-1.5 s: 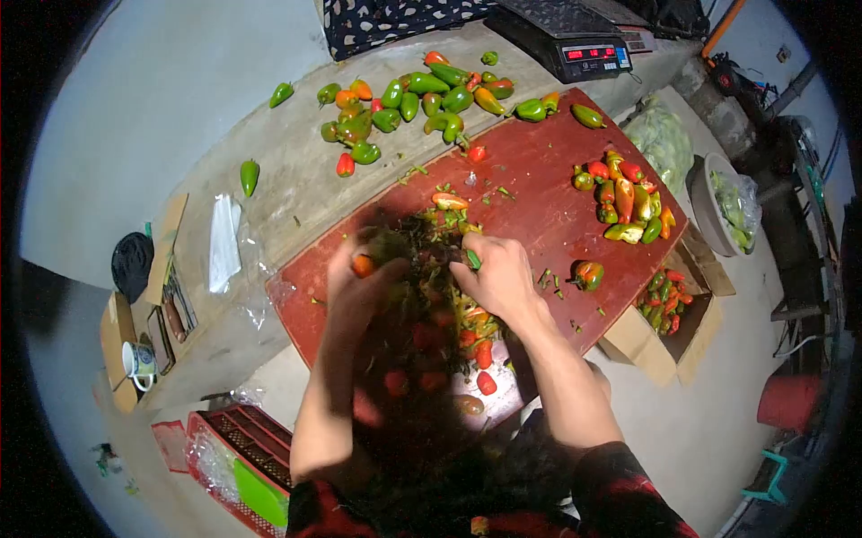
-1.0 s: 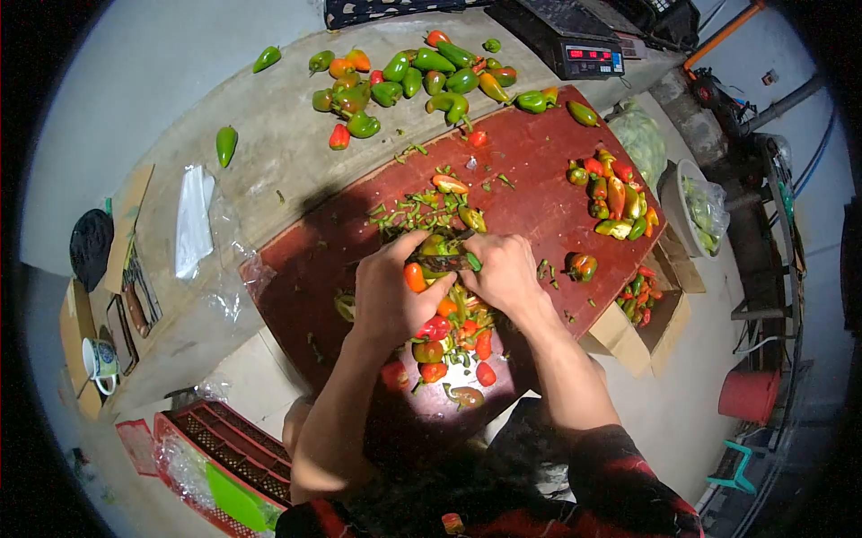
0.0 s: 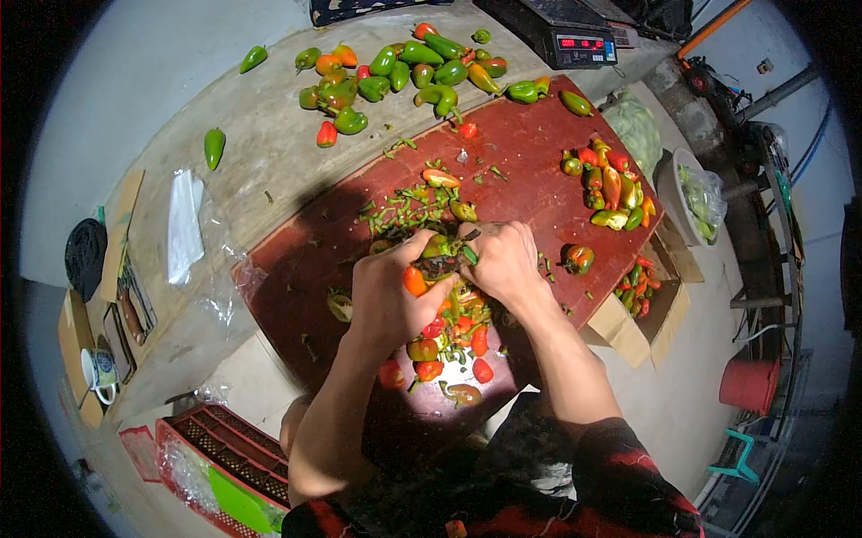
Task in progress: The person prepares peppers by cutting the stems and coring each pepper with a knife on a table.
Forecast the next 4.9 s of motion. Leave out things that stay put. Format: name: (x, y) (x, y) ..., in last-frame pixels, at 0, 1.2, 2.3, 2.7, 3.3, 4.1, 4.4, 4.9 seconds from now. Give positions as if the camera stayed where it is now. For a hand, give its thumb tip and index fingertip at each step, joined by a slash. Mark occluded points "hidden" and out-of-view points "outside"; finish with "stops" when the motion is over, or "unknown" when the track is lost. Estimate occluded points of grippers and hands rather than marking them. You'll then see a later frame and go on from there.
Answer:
green-handled knife: (459, 254) (468, 238) (517, 226) (593, 235) (652, 247) (634, 189) (622, 187) (486, 226)
handful of green and orange peppers: (426, 264) (422, 265) (477, 232) (602, 205) hidden hidden hidden hidden
pointed green pepper: (214, 147) (214, 147) (214, 147) (214, 147) (214, 147) (217, 136) (221, 141) (360, 252)
left hand: (449, 277)/(434, 236) (419, 236)/(436, 222) (404, 216)/(440, 199) (423, 234)/(446, 223) (400, 229)/(423, 220) (226, 139)/(210, 123) (226, 144)/(222, 129) (333, 209)/(361, 222)
right hand: (463, 244)/(473, 246) (430, 303)/(440, 203) (492, 238)/(472, 180) (642, 213)/(593, 154) (699, 224)/(688, 213) (607, 186)/(615, 184) (596, 185)/(606, 179) (478, 234)/(493, 231)

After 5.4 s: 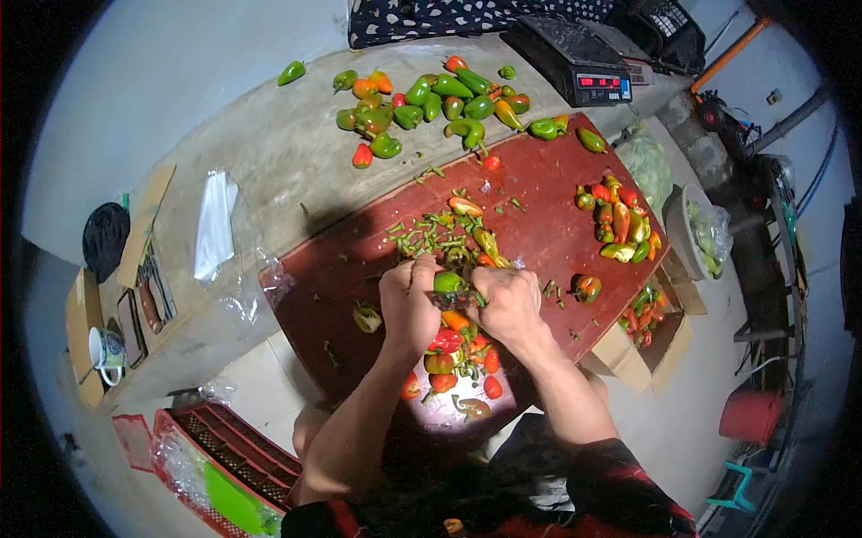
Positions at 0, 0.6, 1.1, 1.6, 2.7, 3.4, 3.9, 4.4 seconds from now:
green-handled knife: (470, 296) (510, 245) (525, 233) (556, 220) (478, 277) (480, 288) (541, 232) (483, 270)
pointed green pepper: (446, 282) (445, 296) (378, 243) hidden (428, 272) (432, 285) (420, 282) hidden
stubby green pepper: (385, 147) (385, 147) (385, 147) (388, 140) (456, 264) (459, 277) (451, 275) (449, 270)
left hand: (425, 255)/(440, 283) (425, 257)/(445, 288) (363, 209)/(383, 211) (411, 139)/(372, 139) (460, 284)/(443, 266) (467, 296)/(454, 268) (461, 295)/(450, 268) (459, 290)/(454, 238)
right hand: (466, 299)/(483, 292) (511, 249)/(522, 247) (514, 242)/(529, 239) (548, 221)/(550, 226) (478, 278)/(489, 270) (486, 277)/(493, 274) (517, 240)/(531, 246) (449, 304)/(468, 231)

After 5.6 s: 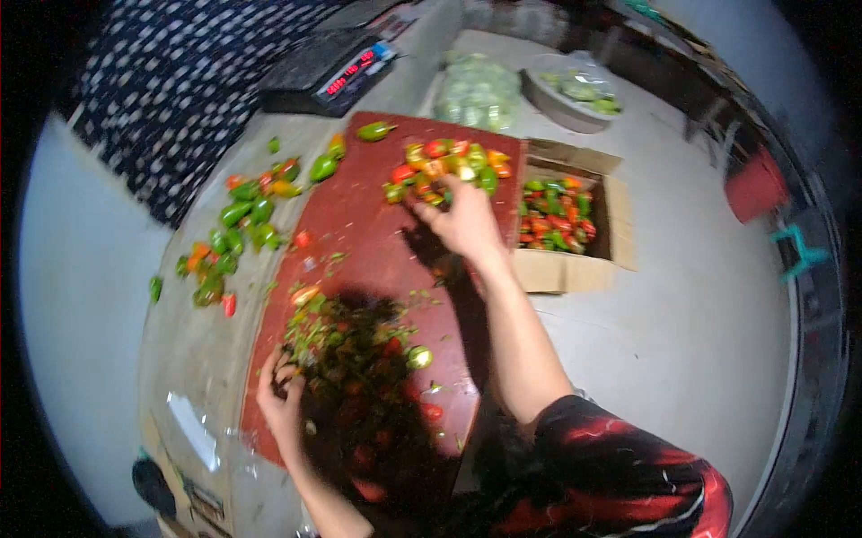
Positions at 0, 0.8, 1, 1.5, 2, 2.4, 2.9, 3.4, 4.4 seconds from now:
green-handled knife: (442, 199) (382, 215) (349, 248) (321, 356) (327, 359) (331, 311) (326, 317) (330, 364) (317, 328)
red pepper with green shoulder: (229, 304) (230, 303) (241, 330) (294, 374) (301, 377) (305, 379) (293, 378) (302, 371) (302, 369)
left hand: (296, 380)/(276, 348) (234, 305)/(217, 294) (233, 333)/(229, 318) (307, 384)/(286, 364) (314, 386)/(291, 366) (315, 390)/(296, 373) (302, 391)/(283, 367) (310, 390)/(287, 368) (317, 380)/(295, 364)
right hand: (420, 206)/(439, 183) (382, 227)/(378, 202) (354, 258)/(348, 241) (324, 361)/(327, 352) (326, 356)/(329, 350) (335, 311)/(339, 308) (332, 319)/(335, 314) (330, 364)/(327, 354) (303, 356)/(320, 345)

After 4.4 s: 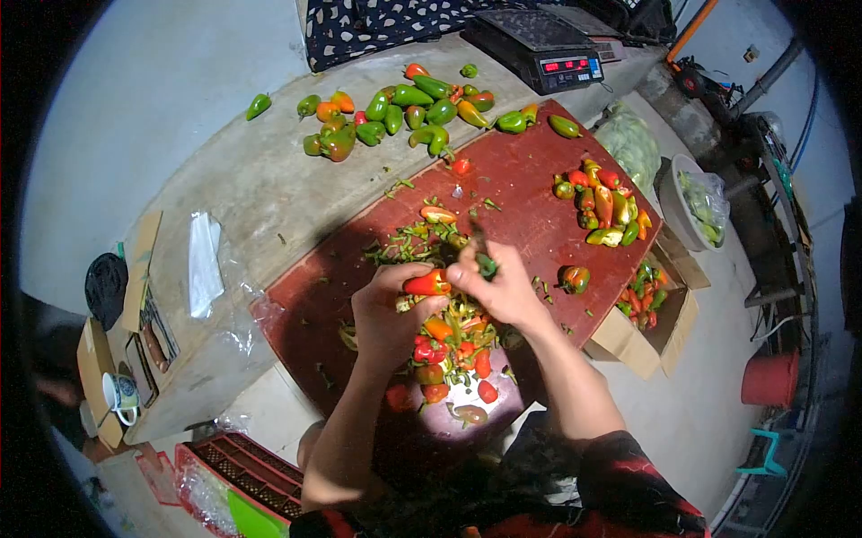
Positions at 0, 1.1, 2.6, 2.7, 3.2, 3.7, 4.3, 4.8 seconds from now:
green-handled knife: (483, 256) (617, 213) (570, 225) (590, 212) (585, 209) (579, 207) (467, 263) (477, 252)
red pepper with green shoulder: (427, 284) hidden hidden hidden hidden hidden (573, 217) (573, 217)
left hand: (440, 305)/(428, 274) (402, 269)/(392, 253) (365, 249)/(362, 241) (367, 253)/(363, 245) (369, 252)/(366, 250) (372, 250)/(368, 242) (387, 254)/(384, 249) (401, 262)/(396, 252)
right hand: (449, 273)/(468, 273) (599, 216)/(616, 203) (564, 241)/(576, 240) (575, 221)/(585, 221) (586, 221)/(592, 193) (586, 224)/(584, 189) (452, 278)/(456, 256) (460, 267)/(455, 262)

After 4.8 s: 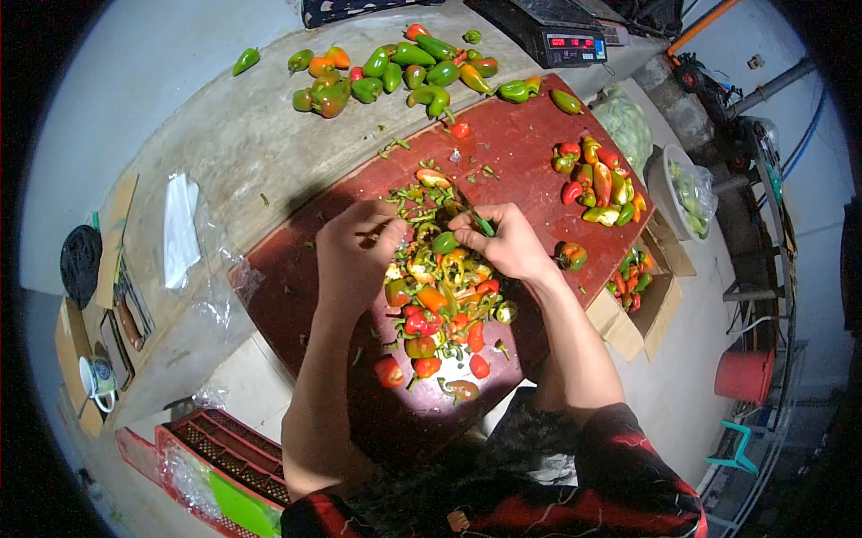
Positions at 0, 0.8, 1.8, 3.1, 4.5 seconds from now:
green-handled knife: (478, 219) (493, 214) (507, 226) (555, 178) (450, 277)
small green pepper piece: (444, 242) (449, 242) (454, 251) hidden (348, 239)
curved green pepper: (434, 97) (434, 97) (434, 97) (441, 98) (428, 264)
left hand: (399, 225)/(393, 215) (430, 250)/(425, 231) (445, 261)/(448, 256) (456, 106)/(471, 74) (399, 233)/(419, 270)
right hand: (460, 234)/(454, 229) (458, 234)/(458, 228) (462, 248)/(468, 241) (548, 183)/(551, 181) (446, 269)/(462, 266)

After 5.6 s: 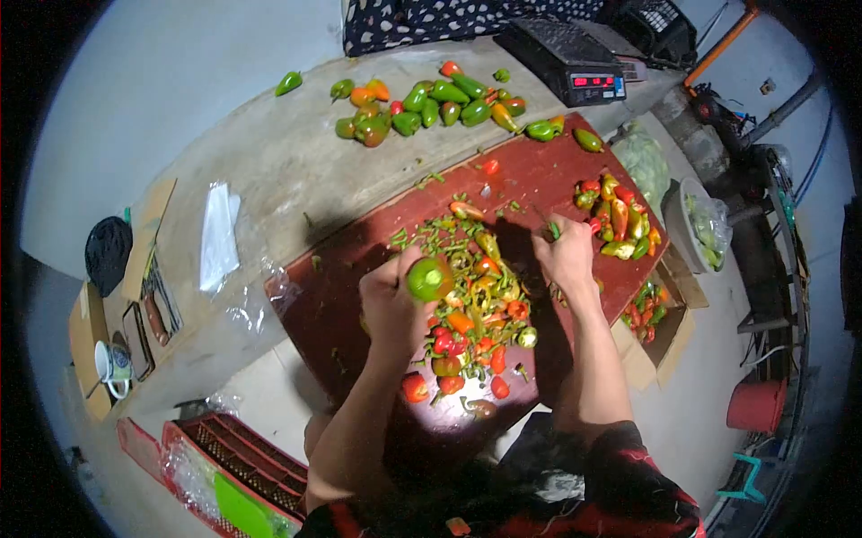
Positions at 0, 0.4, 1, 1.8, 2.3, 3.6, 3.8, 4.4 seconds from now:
green-handled knife: (551, 226) (522, 266) (535, 248) (677, 258) (605, 263) (510, 261) (544, 239) (644, 229)
curved green pepper: (428, 278) (452, 282) (509, 251) hidden hidden hidden hidden hidden
round red-and-green pepper: (588, 287) (588, 287) (588, 287) (588, 287) (587, 282) (489, 292) (491, 294) hidden
left hand: (412, 249)/(429, 285) (434, 251)/(455, 279) (480, 277)/(471, 246) (464, 280)/(463, 262) (459, 279)/(459, 262) (448, 269)/(447, 254) (437, 270)/(434, 257) (586, 139)/(595, 123)
right hand: (536, 236)/(546, 234) (480, 281)/(504, 276) (505, 269)/(498, 237) (665, 241)/(661, 241) (595, 296)/(606, 279) (500, 295)/(501, 278) (530, 270)/(533, 264) (634, 226)/(636, 238)

